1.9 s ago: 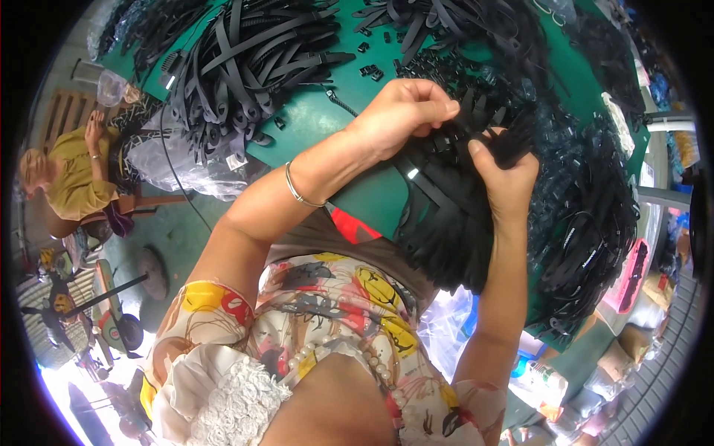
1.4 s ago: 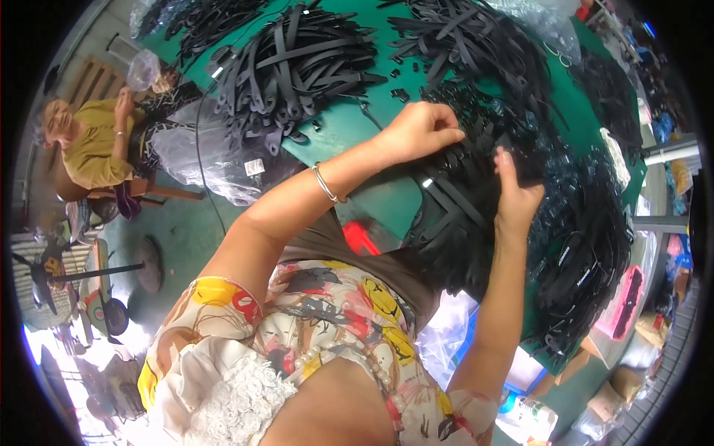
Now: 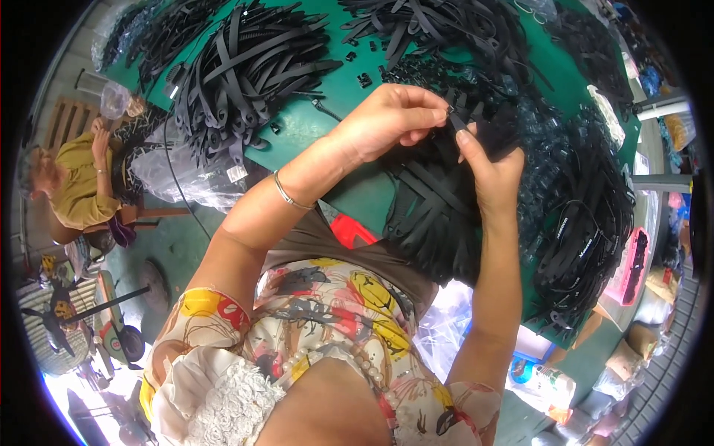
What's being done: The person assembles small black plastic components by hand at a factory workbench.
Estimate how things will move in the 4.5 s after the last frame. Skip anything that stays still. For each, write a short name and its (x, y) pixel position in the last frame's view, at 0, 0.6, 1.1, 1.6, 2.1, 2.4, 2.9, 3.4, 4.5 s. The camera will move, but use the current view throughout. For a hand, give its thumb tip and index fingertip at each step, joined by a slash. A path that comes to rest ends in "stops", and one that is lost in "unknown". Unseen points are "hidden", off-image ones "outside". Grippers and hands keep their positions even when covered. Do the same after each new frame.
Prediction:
small black plastic buckle: (450, 111) (450, 114) (466, 130) hidden hidden hidden hidden hidden hidden
left hand: (443, 114)/(447, 111) (445, 119)/(448, 117) (458, 129)/(449, 130) (438, 104)/(437, 116) (434, 109)/(426, 117) (375, 87)/(370, 72) (365, 91)/(364, 76) (394, 96)/(394, 84) (460, 114)/(458, 115)
right hand: (461, 134)/(467, 131) (461, 135)/(466, 131) (448, 138)/(460, 125) (453, 138)/(462, 131) (477, 128)/(480, 110) (479, 126)/(490, 105) (479, 124)/(483, 123) (473, 126)/(474, 124) (465, 131)/(468, 126)

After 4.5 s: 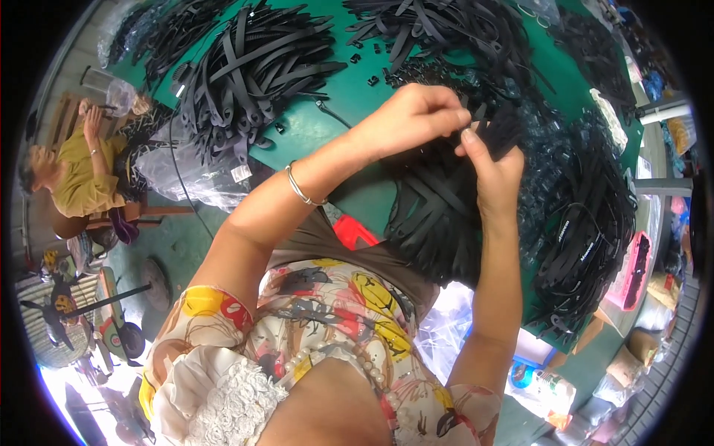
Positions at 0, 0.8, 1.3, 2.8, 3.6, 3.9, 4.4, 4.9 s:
left hand: (462, 115)/(459, 117) (448, 102)/(443, 118) (445, 101)/(437, 117) (438, 116)/(466, 89) (462, 126)/(451, 136) (454, 118)/(452, 128) (437, 107)/(432, 119) (360, 63)/(353, 56)
right hand: (467, 133)/(470, 128) (459, 140)/(466, 134) (476, 130)/(475, 121) (458, 137)/(470, 130) (455, 139)/(468, 130) (456, 140)/(468, 133) (476, 131)/(476, 123) (488, 125)/(489, 111)

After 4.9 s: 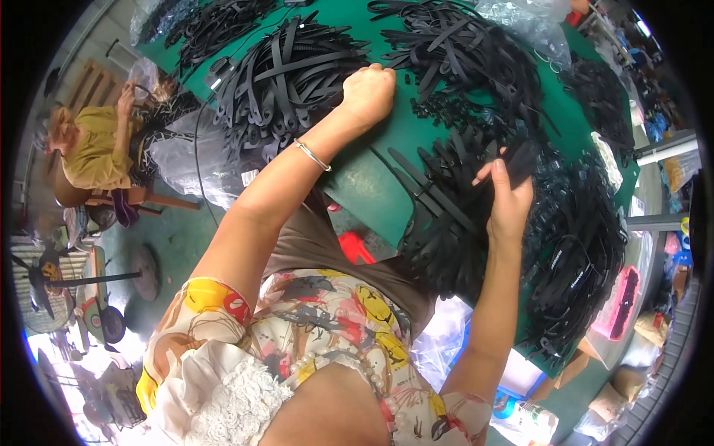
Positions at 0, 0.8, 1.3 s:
left hand: (390, 89)/(384, 83) (465, 132)/(473, 131) (466, 139)/(474, 136)
right hand: (499, 159)/(500, 147) (489, 164)/(491, 167) (484, 165)/(487, 168)

